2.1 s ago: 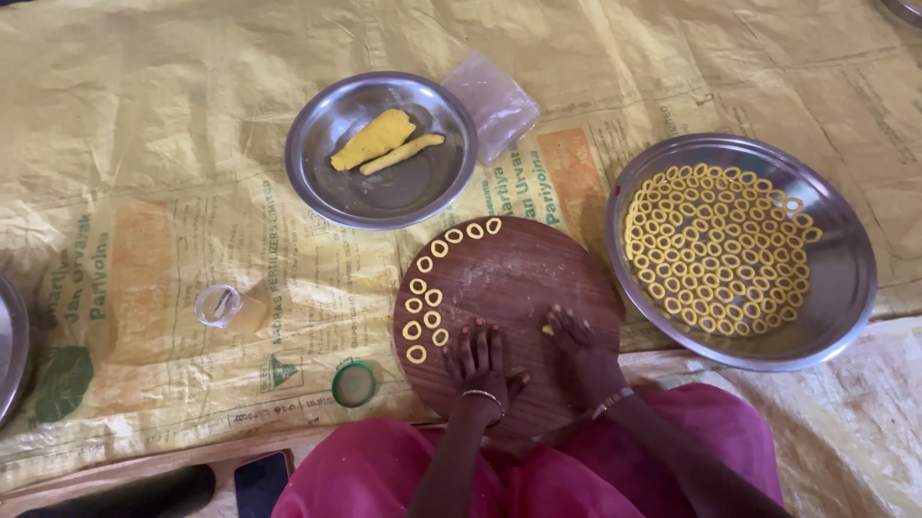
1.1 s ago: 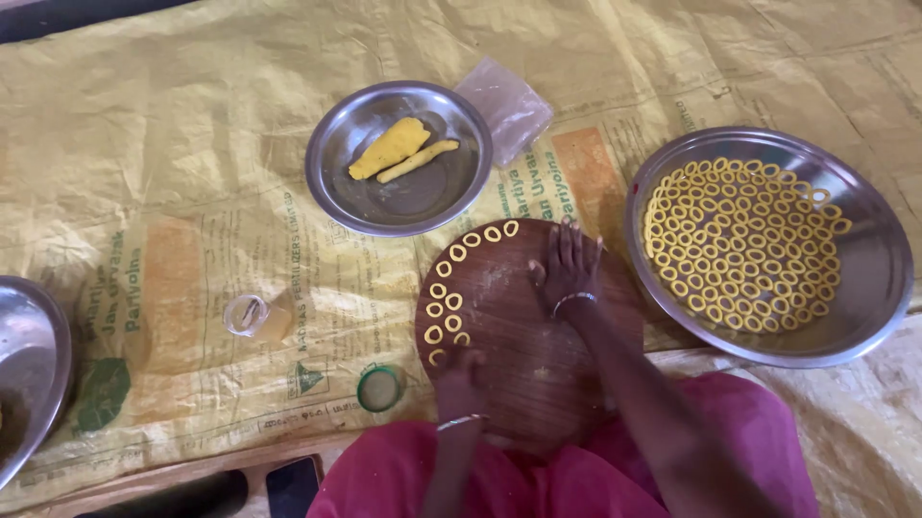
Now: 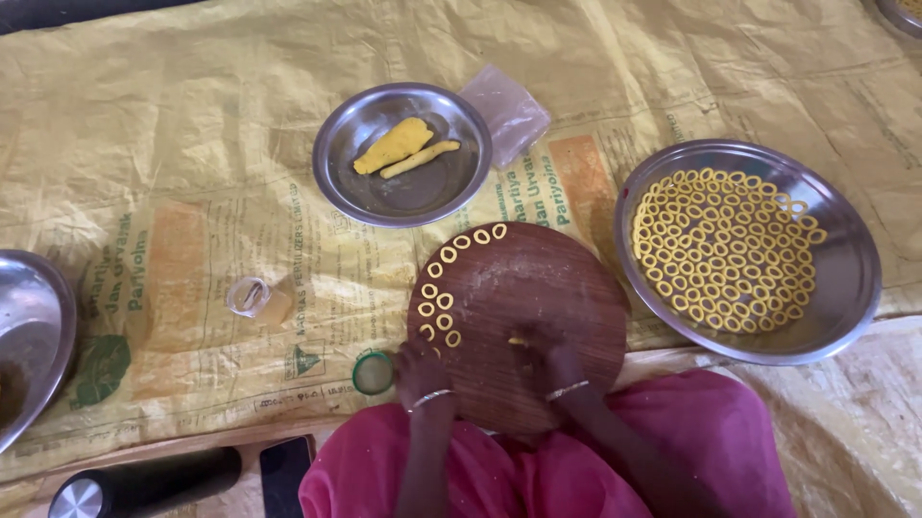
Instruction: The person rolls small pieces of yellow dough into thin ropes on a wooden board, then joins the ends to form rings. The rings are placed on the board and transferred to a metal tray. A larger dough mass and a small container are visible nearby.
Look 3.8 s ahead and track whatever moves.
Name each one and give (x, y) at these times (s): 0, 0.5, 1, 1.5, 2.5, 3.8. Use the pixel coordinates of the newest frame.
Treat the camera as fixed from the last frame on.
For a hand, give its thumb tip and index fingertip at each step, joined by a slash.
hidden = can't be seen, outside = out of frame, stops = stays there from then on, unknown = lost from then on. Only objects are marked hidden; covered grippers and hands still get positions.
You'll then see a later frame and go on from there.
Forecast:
small piece of yellow dough: (519, 341) (531, 347) (543, 353) (525, 352) (476, 352) (505, 349)
left hand: (448, 358)/(416, 334) (512, 356)/(506, 317) (506, 329)/(504, 310) (522, 346)/(555, 322) (440, 319)/(474, 282) (419, 321)/(457, 269)
right hand: (533, 343)/(528, 326) (538, 338)/(530, 320) (548, 374)/(536, 353) (551, 305)/(565, 254) (482, 361)/(484, 301) (496, 413)/(471, 352)

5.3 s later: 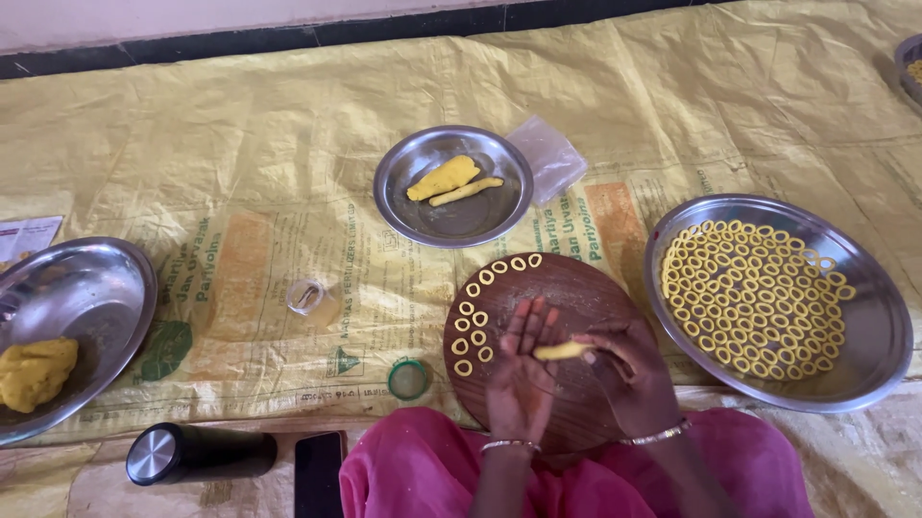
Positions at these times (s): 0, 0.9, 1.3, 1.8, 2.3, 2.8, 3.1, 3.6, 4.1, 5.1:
small piece of yellow dough: (562, 350) hidden hidden hidden hidden hidden hidden (523, 380) (521, 370) (506, 377)
left hand: (506, 335)/(526, 301) (517, 358)/(549, 332) (524, 365)/(556, 341) (527, 351)/(547, 318) (471, 345)/(489, 304) (470, 352)/(487, 302) (453, 350)/(476, 300) (446, 347)/(475, 299) (449, 353)/(487, 306) (438, 344)/(480, 297)
right hand: (585, 361)/(578, 339) (524, 325)/(538, 272) (543, 306)/(569, 252) (532, 358)/(553, 304) (525, 419)/(519, 363) (530, 425)/(523, 362) (519, 446)/(513, 379) (519, 421)/(509, 366) (511, 400)/(509, 342) (522, 391)/(505, 363)

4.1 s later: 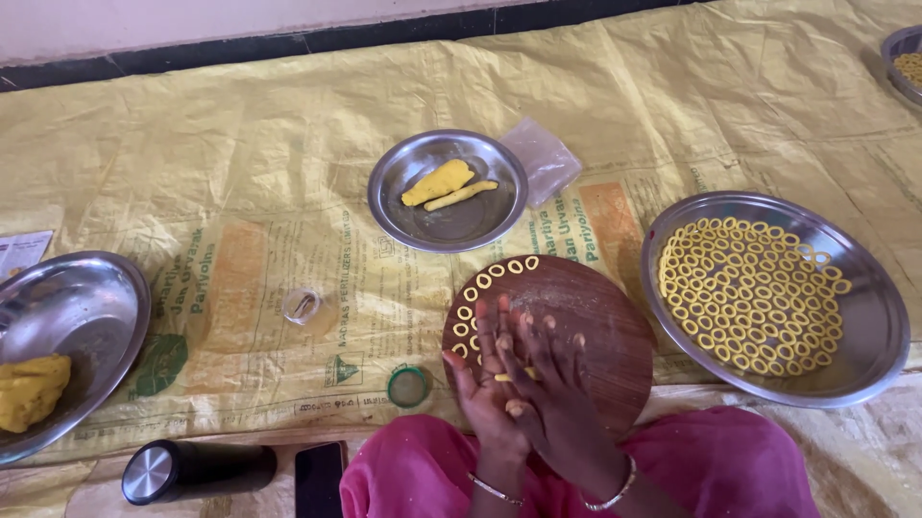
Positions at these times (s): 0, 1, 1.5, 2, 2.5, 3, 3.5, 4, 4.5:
small piece of yellow dough: (519, 374) (505, 381) (502, 386) (520, 383) (505, 394) (494, 394) (516, 379) (518, 393) (519, 393)
left hand: (446, 358)/(483, 310) (435, 350)/(476, 302) (443, 346)/(483, 297) (457, 347)/(500, 301) (456, 339)/(511, 299) (442, 341)/(493, 294) (455, 342)/(512, 296) (449, 346)/(498, 296) (449, 343)/(497, 296)
right hand: (510, 405)/(507, 346) (520, 396)/(502, 368) (524, 453)/(506, 403) (517, 449)/(511, 391) (525, 426)/(500, 389) (525, 417)/(500, 376) (513, 439)/(517, 386) (508, 464)/(512, 411) (508, 464)/(512, 411)

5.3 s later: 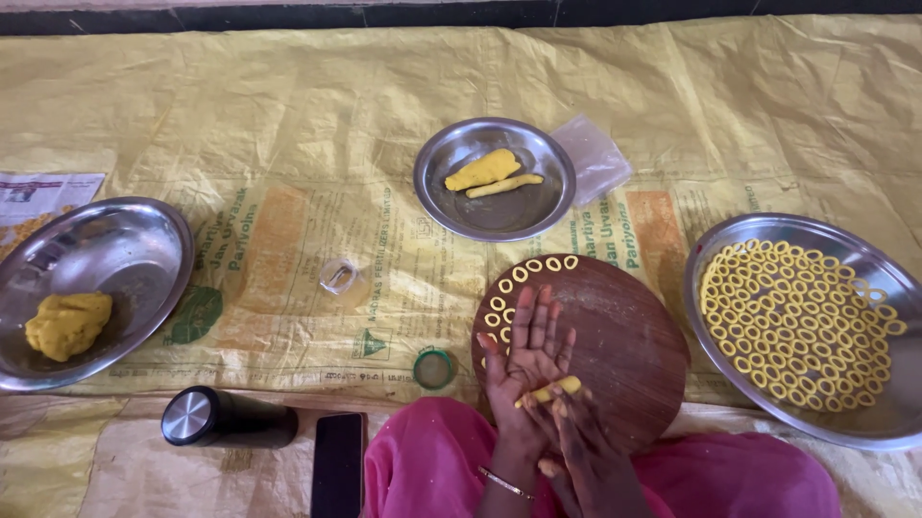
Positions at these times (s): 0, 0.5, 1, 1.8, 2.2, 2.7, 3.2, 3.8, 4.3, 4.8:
small piece of yellow dough: (552, 391) (557, 381) (552, 399) (538, 393) (541, 390) (544, 383) (552, 378) (587, 357) (569, 361) (582, 373)
left hand: (481, 336)/(531, 293) (488, 339)/(530, 295) (479, 339)/(523, 295) (466, 339)/(505, 297) (464, 337)/(502, 295) (476, 339)/(518, 299) (496, 338)/(543, 300) (498, 333)/(557, 307) (497, 329)/(510, 319) (516, 336)/(531, 333)
right hand: (537, 454)/(559, 398) (544, 443)/(570, 385) (579, 449)/(574, 389) (530, 466)/(527, 395) (534, 464)/(530, 393) (535, 434)/(532, 371) (550, 408)/(543, 353) (594, 369)/(589, 348) (582, 374)/(573, 341) (597, 382)/(575, 352)

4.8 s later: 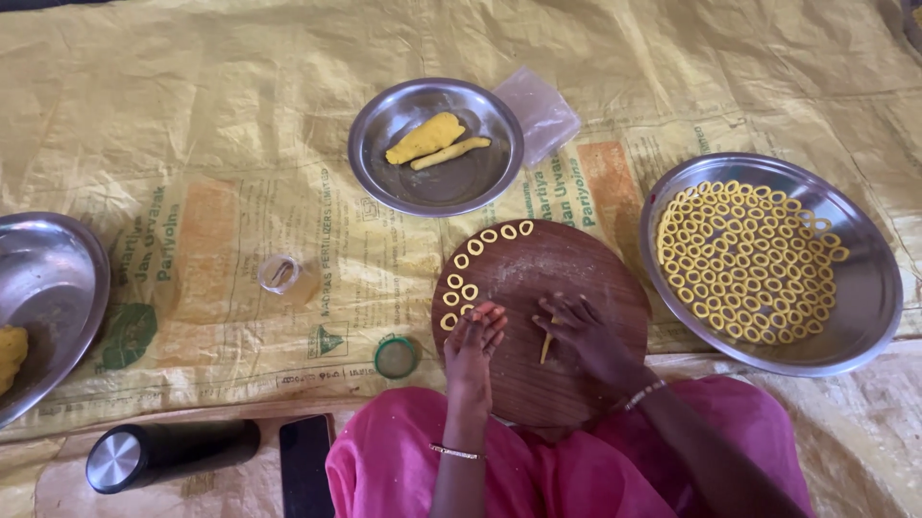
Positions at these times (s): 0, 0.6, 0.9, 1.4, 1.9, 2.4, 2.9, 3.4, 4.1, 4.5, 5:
right hand: (564, 345)/(540, 318) (541, 370)/(540, 334) (520, 356)/(518, 317) (516, 357)/(522, 313) (520, 354)/(526, 311) (524, 355)/(531, 314) (527, 356)/(534, 317) (541, 351)/(543, 315) (533, 357)/(544, 316) (539, 378)/(551, 335) (542, 372)/(556, 331)

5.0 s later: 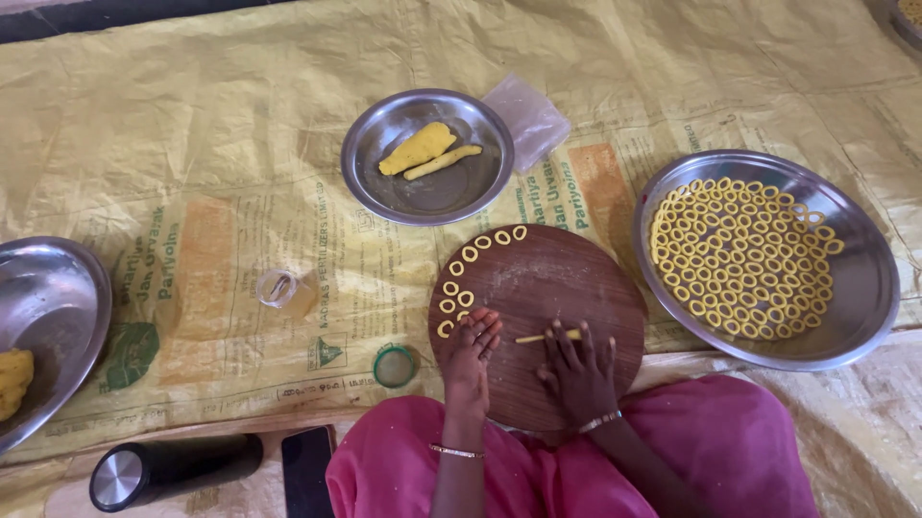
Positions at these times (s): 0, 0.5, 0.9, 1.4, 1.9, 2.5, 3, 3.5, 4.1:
small piece of yellow dough: (550, 337) (552, 337) (545, 327) (547, 318) (550, 317) (555, 324) (558, 328) (559, 326) (560, 320)
right hand: (538, 370)/(551, 329) (537, 373)/(554, 331) (549, 348)/(550, 311) (539, 338)/(551, 299) (536, 338)/(556, 297) (546, 356)/(566, 315) (550, 359)/(571, 320) (551, 356)/(572, 317) (567, 335)/(576, 300)

